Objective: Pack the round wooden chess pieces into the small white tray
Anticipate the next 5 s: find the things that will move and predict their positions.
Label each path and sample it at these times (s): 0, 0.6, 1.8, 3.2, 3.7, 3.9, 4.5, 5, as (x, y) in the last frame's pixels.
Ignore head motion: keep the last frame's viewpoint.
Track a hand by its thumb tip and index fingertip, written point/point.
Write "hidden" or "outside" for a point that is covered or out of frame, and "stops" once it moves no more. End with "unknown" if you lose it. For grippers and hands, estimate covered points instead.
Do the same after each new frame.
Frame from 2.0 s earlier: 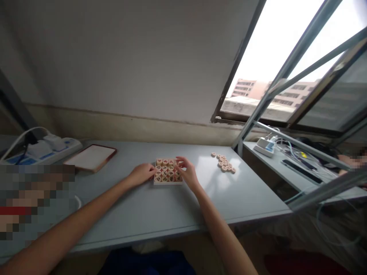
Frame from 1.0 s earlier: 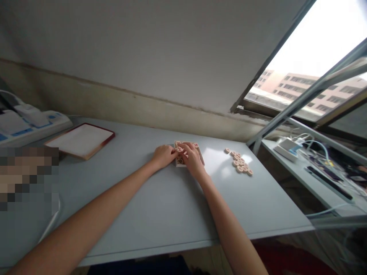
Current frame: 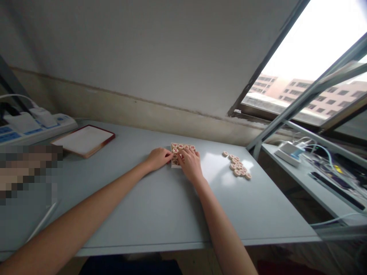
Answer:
round wooden chess piece: hidden hidden (209, 152) (183, 155) stops
round wooden chess piece: hidden hidden hidden (228, 156) (228, 156) (221, 155) (198, 151) (196, 157)
right hand: (178, 154)/(177, 153) (181, 153)/(179, 152) (209, 151)/(211, 150) (185, 156)/(189, 157) (195, 149)/(194, 148) (219, 152)/(221, 146) (197, 153)/(195, 147) (193, 159)/(195, 158)

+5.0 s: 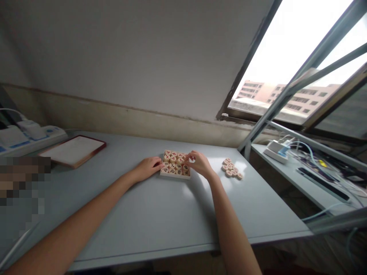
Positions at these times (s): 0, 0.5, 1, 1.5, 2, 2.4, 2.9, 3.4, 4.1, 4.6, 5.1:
round wooden chess piece: hidden hidden hidden hidden hidden (211, 149) (209, 147) (186, 155) (186, 159) stops
right hand: (184, 162)/(186, 161) (184, 159)/(187, 162) (182, 157)/(183, 164) (198, 150)/(197, 151) (222, 162)/(223, 161) (215, 159)/(218, 155) (209, 148)/(206, 148) (190, 155)/(187, 152) (186, 162)/(185, 159) (186, 161)/(185, 153) (186, 161)/(184, 156)

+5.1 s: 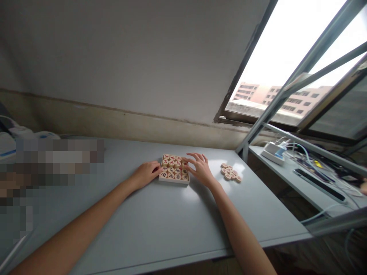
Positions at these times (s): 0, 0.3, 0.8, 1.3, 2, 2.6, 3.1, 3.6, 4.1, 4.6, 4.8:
round wooden chess piece: hidden hidden (208, 163) (194, 159) (165, 169) stops
round wooden chess piece: hidden hidden hidden hidden (211, 168) (208, 168) (201, 160) (176, 169) (173, 169) stops
right hand: (185, 166)/(183, 160) (210, 160)/(214, 151) (210, 162)/(211, 163) (194, 159)/(196, 159) (166, 170)/(168, 167) (208, 166)/(206, 164) (200, 160)/(199, 158) (175, 169)/(173, 162) (177, 168)/(174, 165) (176, 170)/(177, 177) (179, 165)/(181, 172)

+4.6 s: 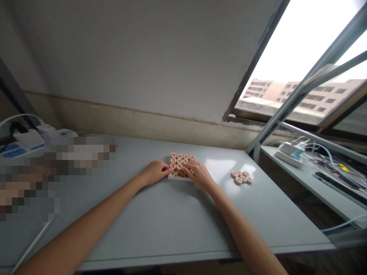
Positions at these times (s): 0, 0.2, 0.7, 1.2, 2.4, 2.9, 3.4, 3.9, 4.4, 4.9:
round wooden chess piece: hidden hidden (233, 173) (211, 162) (186, 167) stops
round wooden chess piece: hidden hidden hidden hidden (194, 168) (194, 168) (209, 168) (193, 166) stops
right hand: (183, 168)/(184, 174) (187, 163)/(188, 170) (233, 168)/(235, 172) (213, 162)/(209, 161) (192, 168)/(193, 169) (194, 166)/(194, 170) (208, 167)/(207, 166) (195, 170)/(193, 164) stops

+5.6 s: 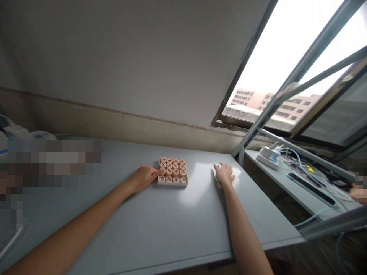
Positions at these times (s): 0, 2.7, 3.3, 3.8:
round wooden chess piece: hidden hidden (170, 175) (163, 176)
left hand: (163, 170)/(153, 183) (148, 144)/(149, 144) (158, 167)/(155, 166) (163, 177)/(154, 183)
right hand: (215, 164)/(219, 162) (186, 168)/(187, 159) (168, 178)/(170, 176) (175, 173)/(175, 174)

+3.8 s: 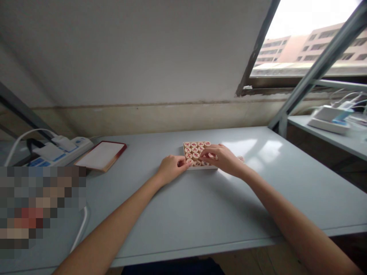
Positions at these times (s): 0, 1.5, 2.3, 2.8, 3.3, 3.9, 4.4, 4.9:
right hand: (203, 156)/(203, 157) (203, 155)/(208, 163) (222, 155)/(222, 154) (211, 159)/(213, 160) (210, 160)/(211, 159) (211, 156)/(210, 154) stops

